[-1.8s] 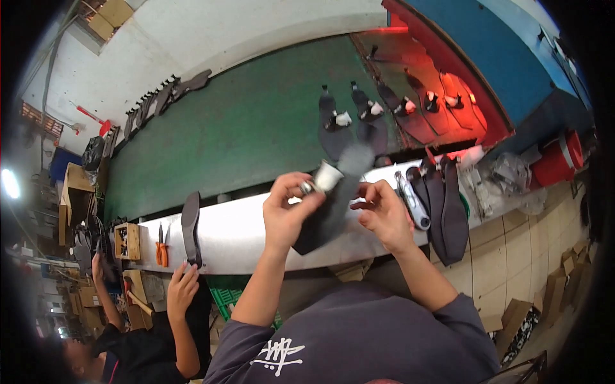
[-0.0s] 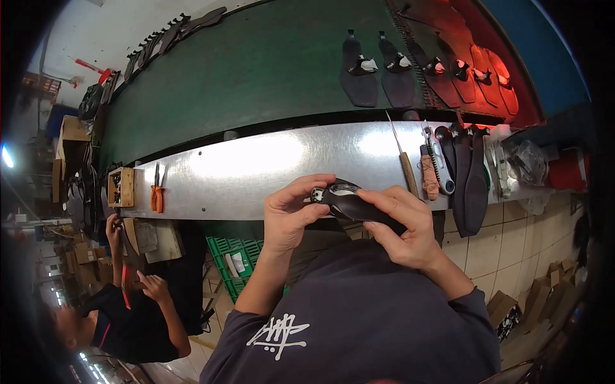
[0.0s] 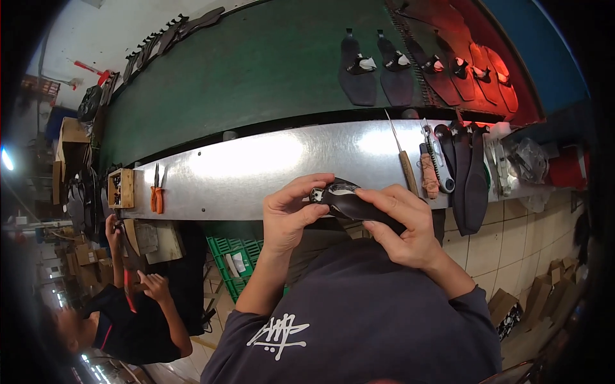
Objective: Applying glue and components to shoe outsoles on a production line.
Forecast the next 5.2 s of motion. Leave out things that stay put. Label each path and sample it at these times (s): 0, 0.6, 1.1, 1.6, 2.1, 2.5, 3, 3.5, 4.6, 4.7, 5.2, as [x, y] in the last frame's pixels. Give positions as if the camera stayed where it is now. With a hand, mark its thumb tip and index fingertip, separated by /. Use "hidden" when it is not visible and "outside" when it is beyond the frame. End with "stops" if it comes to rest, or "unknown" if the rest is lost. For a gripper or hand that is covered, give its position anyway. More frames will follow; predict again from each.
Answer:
black shoe outsole: [370, 211] [375, 220] [376, 219] [392, 211] [383, 215] [379, 213] [381, 217] [379, 221] [346, 147] [357, 141] [360, 159]
black shoe heel: [332, 193] [337, 200] [338, 206] [337, 199] [338, 200] [338, 207] [334, 214] [333, 221] [312, 195] [321, 198] [318, 202]
wooden-handled awl: [404, 157] [404, 157] [404, 157] [404, 157] [404, 157] [404, 157] [404, 157] [404, 157] [356, 205] [351, 212] [358, 205]
left hand: [325, 211]/[322, 184] [322, 217]/[328, 197] [329, 216]/[337, 194] [334, 209]/[341, 182] [332, 209]/[343, 183] [331, 205]/[344, 188] [330, 195]/[344, 192] [339, 213]/[346, 208] [307, 174]/[317, 175] [317, 172]/[327, 175] [304, 172]/[322, 176]
right hand: [373, 223]/[365, 191] [370, 224]/[362, 196] [369, 221]/[358, 193] [365, 219]/[360, 211] [361, 230]/[359, 217] [359, 228]/[358, 218] [363, 217]/[367, 207] [360, 216]/[367, 211] [364, 206]/[352, 177] [355, 212]/[346, 181] [361, 208]/[350, 191]

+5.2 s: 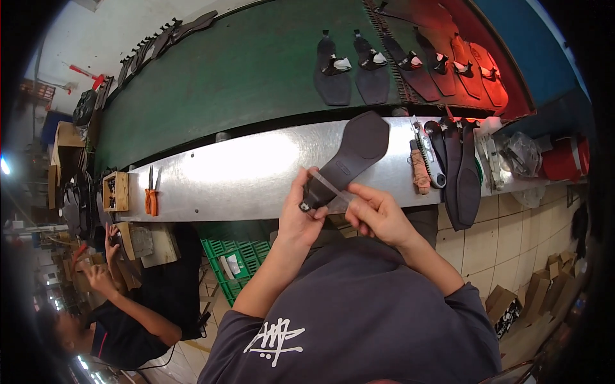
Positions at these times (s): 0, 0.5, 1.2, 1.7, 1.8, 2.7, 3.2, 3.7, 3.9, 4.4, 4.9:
black shoe outsole: [352, 156] [365, 149] [284, 122] [260, 120] [220, 130] [195, 160] stops
black shoe heel: [310, 200] [302, 198] [306, 196] [276, 190] [234, 188] [191, 200] stops
black shoe outsole: [332, 76] [332, 76] [332, 76] [332, 76] [332, 76] [327, 76] [361, 161] [362, 185] [358, 196] stops
black shoe heel: [336, 65] [336, 65] [336, 65] [336, 65] [336, 65] [333, 74] [361, 126] [322, 187] stops
wooden-handled awl: [350, 202] [355, 205] [342, 200] [322, 216] [350, 185] [395, 138] [397, 142] stops
left hand: [296, 169]/[314, 173] [262, 175]/[305, 186] [282, 161]/[302, 177] [251, 162]/[265, 168] [207, 177]/[226, 174] [330, 80]/[320, 68] [347, 135]/[345, 113] [315, 191]/[313, 166] [314, 197]/[311, 170] [316, 199]/[313, 173] [318, 203]/[315, 175]
right hand: [353, 204]/[342, 188] [350, 204]/[333, 198] [342, 208]/[343, 205] [331, 222]/[331, 219] [353, 193]/[349, 187] [390, 159]/[388, 135] [404, 143]/[396, 118] [362, 214]/[377, 189] [362, 219]/[359, 173] [367, 216]/[359, 181] [368, 215]/[358, 181]

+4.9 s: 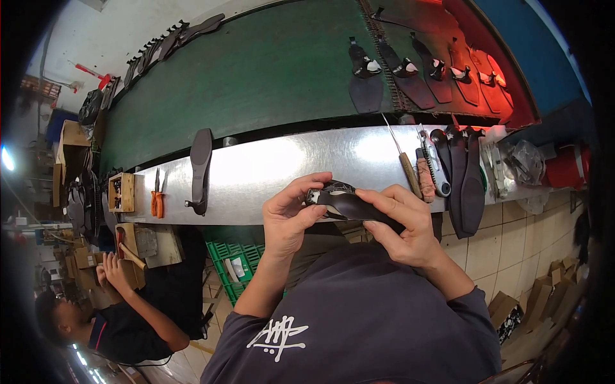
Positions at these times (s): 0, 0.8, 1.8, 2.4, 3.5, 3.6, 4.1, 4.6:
black shoe outsole: [365, 210] [380, 219] [378, 213] [375, 216] [375, 222] [377, 222] [373, 223] [338, 161]
black shoe heel: [327, 197] [347, 205] [334, 200] [336, 200] [330, 220] [330, 220] [326, 223] [285, 200]
wooden-handled awl: [403, 155] [403, 155] [403, 155] [403, 155] [403, 155] [403, 155] [403, 155] [382, 176]
left hand: [324, 212]/[321, 185] [318, 227]/[333, 205] [322, 214]/[328, 183] [320, 213]/[331, 185] [329, 214]/[338, 206] [330, 213]/[337, 206] [334, 218]/[333, 216] [267, 182]/[271, 176]
right hand: [372, 224]/[363, 191] [370, 229]/[359, 202] [360, 227]/[352, 216] [351, 232]/[352, 223] [354, 222]/[362, 218] [354, 223]/[363, 219] [351, 223]/[357, 215] [389, 157]/[391, 140]

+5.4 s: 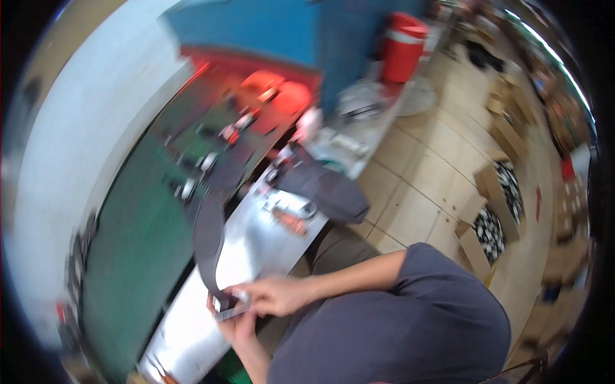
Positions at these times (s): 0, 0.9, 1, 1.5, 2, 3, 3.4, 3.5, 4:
black shoe outsole: [209, 245] [236, 278] [232, 283] [234, 295] [162, 294] [212, 278] [213, 280] [205, 283] [186, 298]
black shoe heel: [226, 303] [236, 317] [236, 322] [234, 332] [239, 314] [243, 297] [245, 296] [243, 288] [238, 280]
wooden-handled awl: [252, 303] [255, 309] [248, 306] [263, 340] [247, 317] [232, 290] [242, 281] [241, 266] [246, 299]
left hand: [208, 295]/[218, 289] [196, 329]/[228, 312] [194, 341]/[227, 318] [194, 360]/[221, 336] [197, 315]/[215, 308] [223, 287]/[235, 279] [226, 291]/[235, 281] [224, 291]/[228, 275] [233, 295]/[212, 277]
right hand: [256, 305]/[231, 286] [257, 310]/[243, 300] [254, 308]/[242, 308] [271, 335]/[265, 335] [255, 311]/[253, 310] [248, 306]/[221, 282] [243, 292]/[227, 282] [244, 283]/[229, 271] [249, 296]/[231, 269]

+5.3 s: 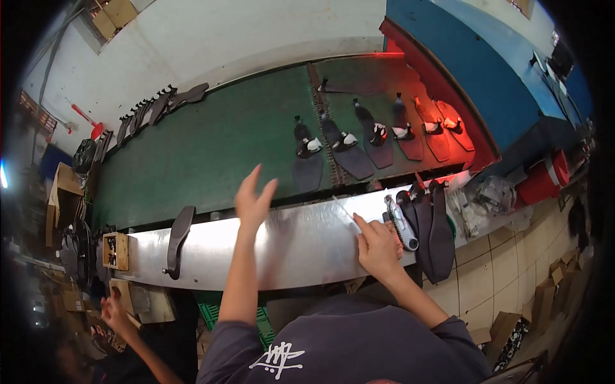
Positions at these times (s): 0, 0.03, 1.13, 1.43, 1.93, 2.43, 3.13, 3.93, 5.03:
black shoe outsole: [307, 159] [307, 159] [340, 260] [380, 249] [357, 259] [348, 267] [342, 278] [344, 282] [348, 283]
black shoe heel: [309, 147] [309, 147] [327, 257] [324, 268] [311, 266] [310, 272] [308, 270] [309, 274] [313, 279]
left hand: [262, 189]/[250, 175] [281, 175]/[266, 160] [323, 272]/[317, 259] [322, 282]/[318, 266] [306, 274]/[296, 253] [307, 275]/[305, 260] [306, 280]/[303, 261] [308, 284]/[307, 264] [301, 288]/[312, 267]
right hand: [365, 237]/[361, 217] [364, 236]/[359, 217] [362, 236]/[345, 221] [389, 239]/[375, 232] [352, 277]/[353, 250] [352, 284]/[347, 256] [344, 291]/[337, 267] [342, 291]/[332, 269] [335, 292]/[325, 271]

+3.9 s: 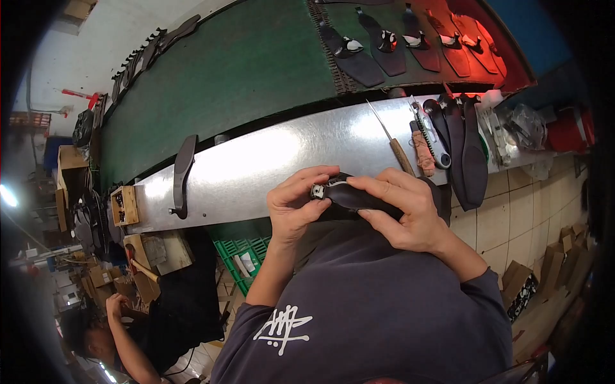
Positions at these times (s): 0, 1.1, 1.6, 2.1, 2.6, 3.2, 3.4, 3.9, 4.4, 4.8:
black shoe heel: [329, 189] [335, 196] [334, 194] [330, 191] [330, 188] [328, 186] [328, 198] [328, 202] stops
left hand: [328, 203]/[326, 177] [319, 208]/[332, 180] [317, 184]/[336, 167] [311, 183]/[330, 166] [316, 177]/[331, 162] [308, 178]/[324, 160] [313, 176]/[326, 158] [322, 197]/[338, 180] [336, 195]/[337, 188] [335, 196]/[332, 194]
right hand: [370, 211]/[357, 180] [362, 212]/[349, 183] [358, 203]/[351, 178] [356, 209]/[346, 199] [354, 219]/[352, 202] [350, 215]/[351, 202] [354, 205]/[353, 193] [356, 201]/[363, 198] [355, 198]/[363, 195] [351, 200]/[356, 191]

